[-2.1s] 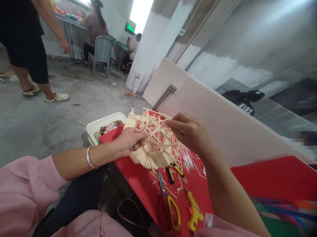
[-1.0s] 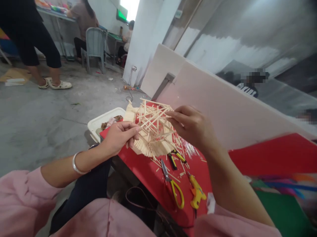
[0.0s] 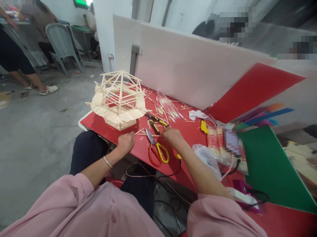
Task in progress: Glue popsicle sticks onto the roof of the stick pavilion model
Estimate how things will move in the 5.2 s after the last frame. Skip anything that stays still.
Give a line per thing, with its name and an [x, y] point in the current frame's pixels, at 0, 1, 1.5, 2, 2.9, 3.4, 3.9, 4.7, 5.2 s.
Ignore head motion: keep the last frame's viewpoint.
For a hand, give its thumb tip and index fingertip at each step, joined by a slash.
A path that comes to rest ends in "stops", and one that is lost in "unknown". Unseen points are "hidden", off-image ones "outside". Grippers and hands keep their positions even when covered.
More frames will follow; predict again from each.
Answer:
thin wooden stick: [140, 132] [106, 105] [108, 99] [113, 88] [114, 85] stops
black and yellow snips: [156, 122] [156, 122] [152, 121] [170, 108] [142, 103] [123, 103] [118, 103] [123, 106] [122, 106]
left hand: [134, 135]/[133, 135] [99, 120]/[103, 119] [100, 112]/[102, 114] [105, 105]/[108, 104] [106, 100]/[109, 98] [108, 98]/[107, 100] [109, 99]/[106, 102] stops
right hand: [164, 135]/[165, 136] [156, 154]/[158, 148] [152, 123]/[156, 120] [175, 110]/[172, 114] [167, 117]/[153, 109] [148, 121]/[142, 115] [144, 119]/[140, 113] [146, 121]/[144, 114] unknown

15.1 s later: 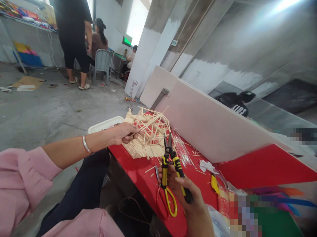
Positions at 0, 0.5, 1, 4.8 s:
thin wooden stick: [152, 121] [150, 122] [174, 168] [154, 172]
black and yellow snips: [171, 163] [169, 168] [169, 197] [166, 167]
left hand: [139, 131]/[140, 134] [137, 133]/[139, 137] [157, 172]/[152, 180] [158, 175]/[157, 179]
right hand: [177, 176]/[165, 165] [172, 185]/[161, 172] [157, 215]/[160, 182] [162, 164]/[163, 168]

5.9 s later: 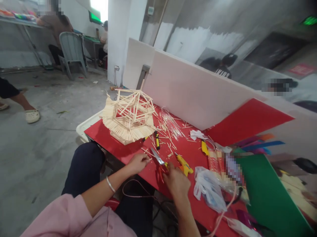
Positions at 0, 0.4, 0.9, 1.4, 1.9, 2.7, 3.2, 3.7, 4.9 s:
thin wooden stick: [150, 159] [145, 151] [140, 153] [143, 156] [142, 157] [141, 166] [139, 166] [136, 165] [140, 165]
scissors with red and yellow handles: [160, 162] [181, 164] [165, 162] [150, 177] [149, 182] [150, 186] [148, 185] [147, 184] [149, 183]
left hand: [152, 159]/[149, 162] [146, 153]/[147, 153] [144, 153]/[143, 154] [143, 160]/[143, 161] [141, 164]/[140, 168] [142, 169]/[141, 170] [141, 168]/[140, 172] [139, 167]/[139, 171] [141, 165]/[137, 173]
right hand: [167, 171]/[169, 163] [169, 166]/[174, 160] [156, 166]/[163, 157] [145, 179]/[147, 161] [143, 184]/[145, 169] [144, 188]/[146, 172] [141, 187]/[143, 175] [141, 186]/[143, 173] [144, 181]/[146, 174]

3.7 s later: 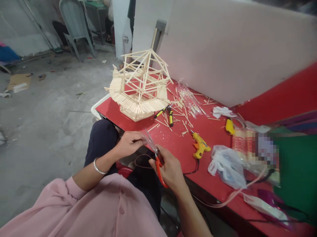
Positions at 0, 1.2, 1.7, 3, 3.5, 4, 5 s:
thin wooden stick: [146, 139] [149, 138] [147, 128] [137, 88] [133, 74] [133, 66] [137, 65]
scissors with red and yellow handles: [157, 157] [159, 156] [171, 143] stops
yellow hot glue gun: [201, 145] [201, 145] [201, 145] [199, 138] [212, 142] [207, 122] [185, 26]
left hand: [149, 140]/[149, 144] [150, 139]/[146, 146] [144, 126]/[145, 129] [130, 110]/[132, 118] [121, 93]/[121, 102] [123, 82]/[121, 95] [130, 80]/[125, 92]
right hand: [150, 158]/[153, 148] [154, 154]/[156, 149] [156, 146]/[156, 139] [190, 138]/[194, 138] [207, 147]/[204, 150] unknown

